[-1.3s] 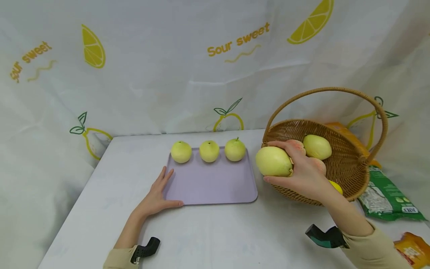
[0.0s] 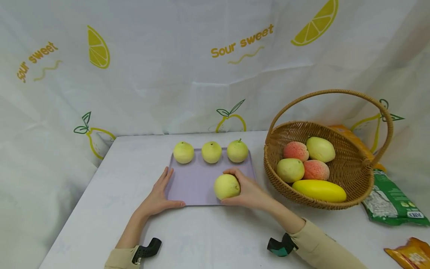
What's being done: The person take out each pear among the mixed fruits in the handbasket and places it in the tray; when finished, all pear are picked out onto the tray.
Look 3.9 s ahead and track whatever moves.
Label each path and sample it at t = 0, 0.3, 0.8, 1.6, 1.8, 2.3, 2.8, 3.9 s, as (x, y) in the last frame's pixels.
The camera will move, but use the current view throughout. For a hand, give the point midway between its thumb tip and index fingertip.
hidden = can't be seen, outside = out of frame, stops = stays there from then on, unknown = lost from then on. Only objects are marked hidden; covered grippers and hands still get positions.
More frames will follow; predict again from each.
pale yellow pear: (227, 187) (218, 188) (205, 187) (190, 185) (185, 183) (179, 183) stops
right hand: (227, 187) (219, 189) (206, 188) (191, 185) (187, 183) (181, 183) (186, 184) (199, 184)

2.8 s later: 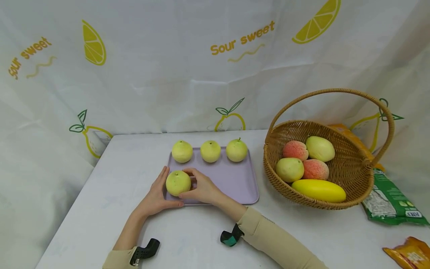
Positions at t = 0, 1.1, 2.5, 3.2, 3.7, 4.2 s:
right hand: (185, 183) (198, 184) (242, 189) (275, 179) (288, 164) (295, 163)

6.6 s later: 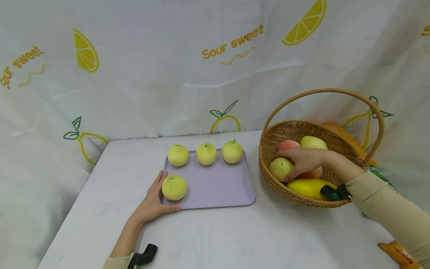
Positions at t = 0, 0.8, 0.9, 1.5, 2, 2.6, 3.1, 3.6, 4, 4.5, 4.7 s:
pale yellow pear: (282, 170) (285, 160) (286, 159) (281, 158) (270, 156) (245, 167) (229, 179) (220, 182) (212, 185) (206, 185) (205, 186)
right hand: (284, 171) (286, 161) (286, 160) (283, 155) (274, 152) (248, 165) (234, 175) (224, 178) (215, 182) (208, 182) (207, 184)

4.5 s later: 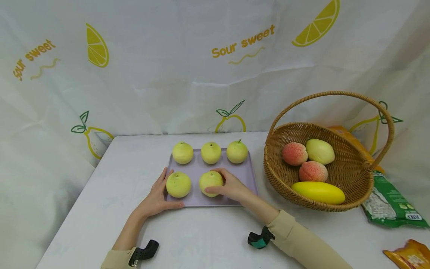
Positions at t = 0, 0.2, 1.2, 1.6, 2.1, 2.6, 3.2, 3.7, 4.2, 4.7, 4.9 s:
right hand: (213, 180) (211, 183) (216, 184) (226, 182) (242, 183) (264, 180) (283, 157) (296, 138) (308, 136) (318, 145) (318, 146)

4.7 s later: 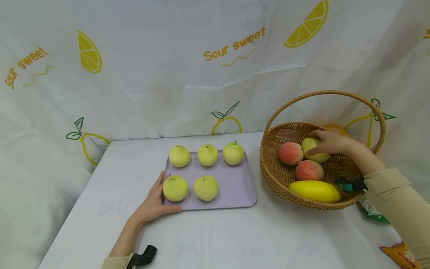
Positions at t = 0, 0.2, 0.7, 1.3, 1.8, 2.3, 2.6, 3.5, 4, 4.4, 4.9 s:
pale yellow pear: (315, 150) (315, 150) (315, 150) (313, 147) (307, 145) (298, 150) (294, 154) (276, 162) (262, 169) (251, 175) (245, 183)
right hand: (313, 144) (313, 145) (315, 147) (314, 146) (308, 142) (300, 147) (297, 151) (279, 160) (264, 168) (253, 174) (247, 183)

